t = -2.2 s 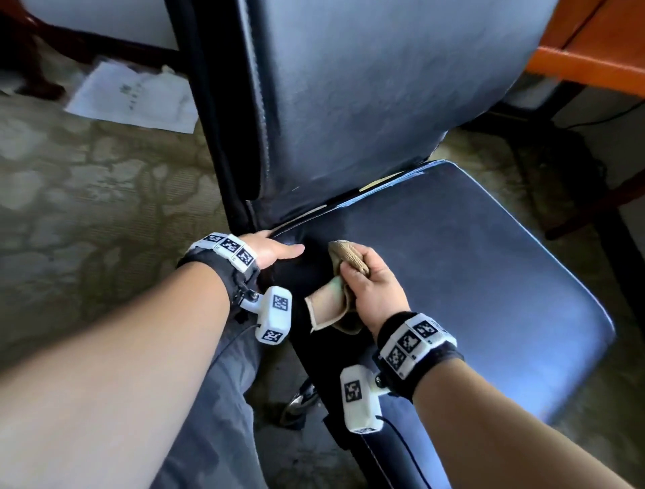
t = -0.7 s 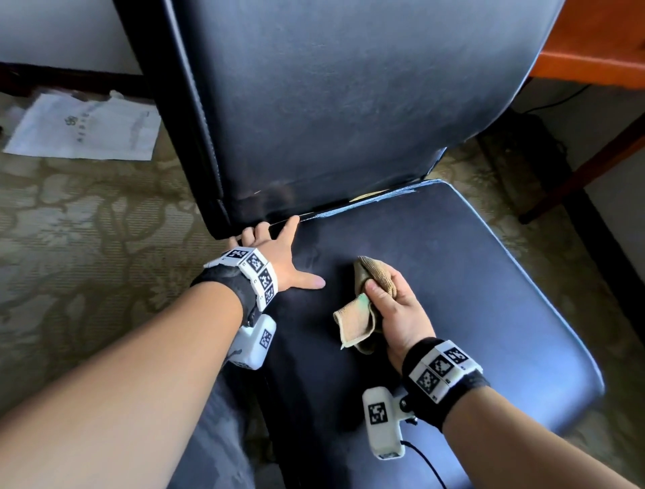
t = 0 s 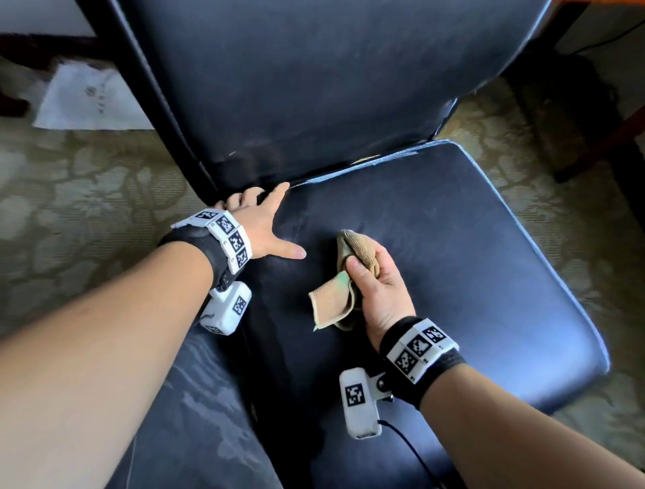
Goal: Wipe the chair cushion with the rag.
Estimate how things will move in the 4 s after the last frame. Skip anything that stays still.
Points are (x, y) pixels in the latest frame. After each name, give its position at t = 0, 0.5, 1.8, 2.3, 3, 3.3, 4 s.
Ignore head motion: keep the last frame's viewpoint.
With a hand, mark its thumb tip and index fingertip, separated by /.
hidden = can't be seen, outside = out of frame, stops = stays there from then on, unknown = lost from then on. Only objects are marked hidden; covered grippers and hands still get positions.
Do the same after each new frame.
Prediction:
beige rag: (343, 280) (340, 324) (289, 223) (290, 245) (295, 226) (313, 208) (317, 206)
black leather swivel chair: (358, 202) (351, 226) (334, 219) stops
left hand: (303, 256)/(282, 183) (293, 293)/(264, 215) (291, 277)/(260, 219) (292, 299)/(265, 220) (303, 297)/(264, 216) (307, 298)/(265, 219) (311, 294)/(271, 215)
right hand: (348, 261)/(349, 240) (342, 301)/(340, 278) (286, 244)/(280, 224) (276, 273)/(286, 216) (292, 247)/(287, 211) (313, 228)/(308, 205) (309, 220)/(313, 206)

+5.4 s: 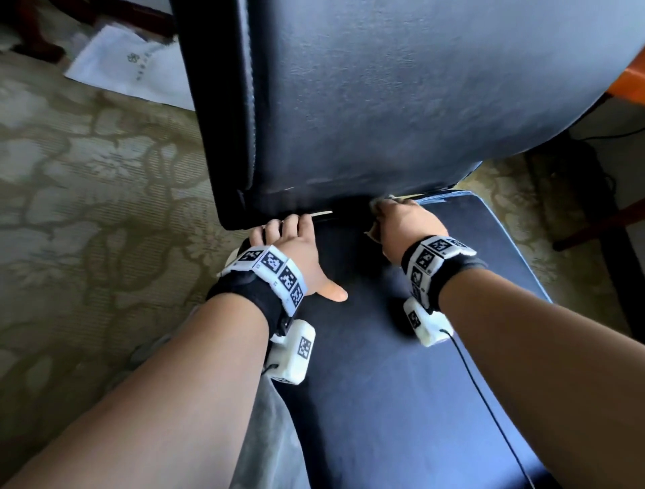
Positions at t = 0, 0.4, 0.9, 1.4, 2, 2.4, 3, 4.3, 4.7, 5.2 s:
beige rag: (377, 215) (392, 213) (436, 262) (426, 239) (392, 218) (416, 209) (473, 236) (402, 209) (429, 199) (461, 214)
left hand: (345, 297)/(302, 216) (345, 295)/(302, 213) (381, 276)/(330, 217) (395, 272)/(345, 206) (392, 272)/(345, 208) (392, 274)/(345, 209) (406, 270)/(361, 207) (409, 259)/(375, 202) (409, 259)/(377, 203) (427, 252)/(396, 199)
right hand: (370, 226)/(372, 213) (379, 227)/(382, 210) (439, 259)/(431, 248) (430, 229)/(422, 218) (389, 231)/(387, 216) (404, 226)/(410, 216) (485, 228)/(470, 219) (401, 219)/(403, 207) (420, 207)/(424, 197) (467, 209)/(460, 203)

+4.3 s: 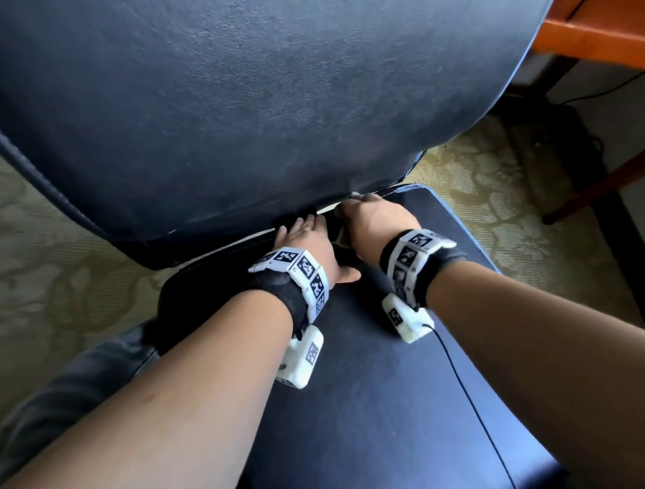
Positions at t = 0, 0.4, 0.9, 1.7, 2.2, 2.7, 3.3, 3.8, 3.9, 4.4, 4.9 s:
beige rag: (344, 218) (374, 202) (411, 214) (383, 200) (388, 196) (379, 200) (454, 205) (367, 205) (369, 203) (292, 241) (153, 290)
left hand: (356, 271)/(317, 212) (358, 271)/(320, 213) (375, 261)/(340, 206) (379, 260)/(347, 201) (380, 261)/(347, 201) (380, 259)/(348, 200) (386, 257)/(351, 196) (343, 270)/(307, 226) (344, 271)/(307, 231) (252, 275)/(239, 241) (146, 305)/(149, 291)
right hand: (341, 229)/(346, 214) (364, 212)/(370, 200) (415, 208)/(409, 201) (384, 210)/(389, 207) (387, 197)/(387, 198) (381, 201)/(385, 199) (449, 184)/(451, 185) (363, 196)/(372, 198) (360, 202)/(369, 195) (281, 228)/(287, 231) (134, 266)/(135, 281)

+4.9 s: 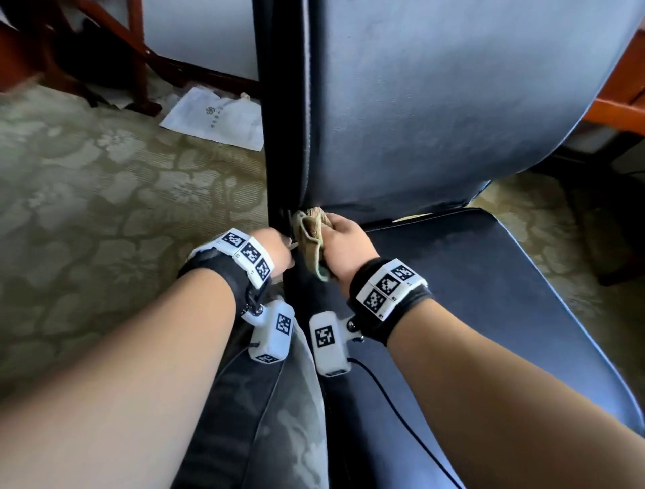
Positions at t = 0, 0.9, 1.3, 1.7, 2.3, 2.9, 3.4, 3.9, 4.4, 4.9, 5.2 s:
beige rag: (312, 239) (381, 235) (389, 231) (412, 229) (427, 236) (447, 283) (457, 266) (464, 259) (483, 272) (580, 343) outside
black leather swivel chair: (393, 250) (393, 250) (393, 250) (393, 250) (393, 250) (389, 249) (404, 232) (416, 227) (438, 234) (452, 245) (453, 233)
left hand: (287, 257)/(284, 250) (347, 274)/(326, 233) unknown
right hand: (307, 221)/(303, 231) (379, 244)/(381, 231) (388, 237)/(394, 227) (410, 235)/(412, 224) (429, 240)/(422, 231) (448, 276)/(448, 259) (461, 257)/(462, 243) (470, 248)/(469, 238) (494, 255)/(486, 249) (588, 324)/(574, 314) outside

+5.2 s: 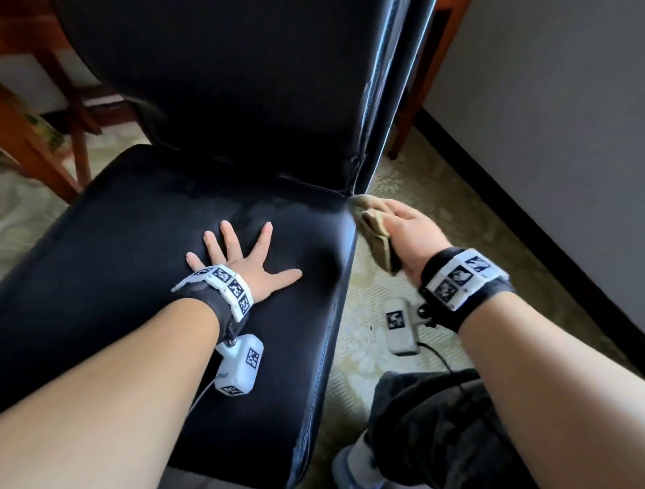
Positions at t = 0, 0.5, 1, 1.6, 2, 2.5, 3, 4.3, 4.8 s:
beige rag: (373, 231) (420, 255) (381, 215) (369, 222) (381, 269) (377, 247) (375, 247) (376, 260) (371, 239)
black leather swivel chair: (230, 200) (272, 197) stops
left hand: (301, 273)/(267, 226) (302, 281)/(272, 231) (341, 243)/(327, 203) (339, 252)/(329, 211) (338, 257)/(329, 216) (346, 258)/(346, 218) (343, 256)/(345, 219) stops
right hand: (372, 214)/(361, 206) (420, 238)/(412, 232) (381, 207)/(373, 197) (370, 217)/(365, 215) (381, 259)/(380, 264) (378, 239)/(373, 238) (377, 241)/(367, 235) (375, 249)/(372, 254) (375, 232)/(366, 230)

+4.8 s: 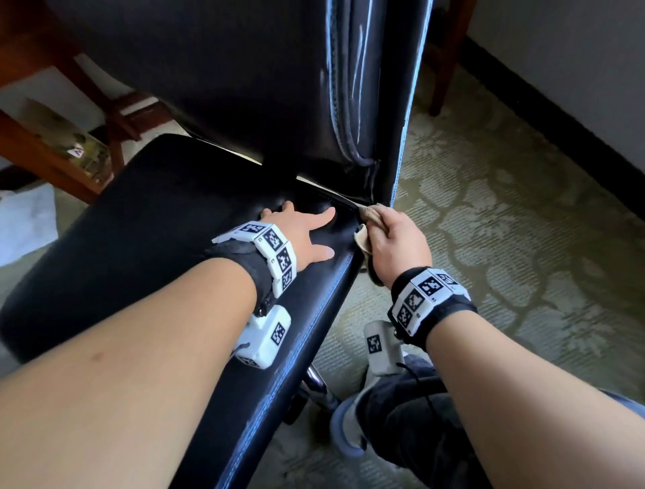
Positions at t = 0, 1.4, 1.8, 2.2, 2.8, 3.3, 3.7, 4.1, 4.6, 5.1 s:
beige rag: (368, 232) (399, 226) (361, 248) (378, 191) (375, 194) (365, 244) (392, 198) (370, 222) (408, 199) (369, 238)
left hand: (332, 250)/(333, 207) (329, 240)/(334, 198) (321, 240)/(326, 198) (323, 236)/(326, 194) (326, 234)/(326, 190) (330, 232)/(333, 192) (328, 246)/(330, 202) (334, 239)/(334, 197) (331, 242)/(332, 200) (334, 239)/(336, 196)
right hand: (372, 223)/(361, 221) (398, 213)/(384, 205) (359, 239)/(352, 234) (381, 179)/(375, 177) (376, 180)/(367, 175) (363, 238)/(355, 227) (394, 187)/(383, 177) (371, 216)/(361, 213) (414, 190)/(418, 157) (371, 232)/(369, 221)

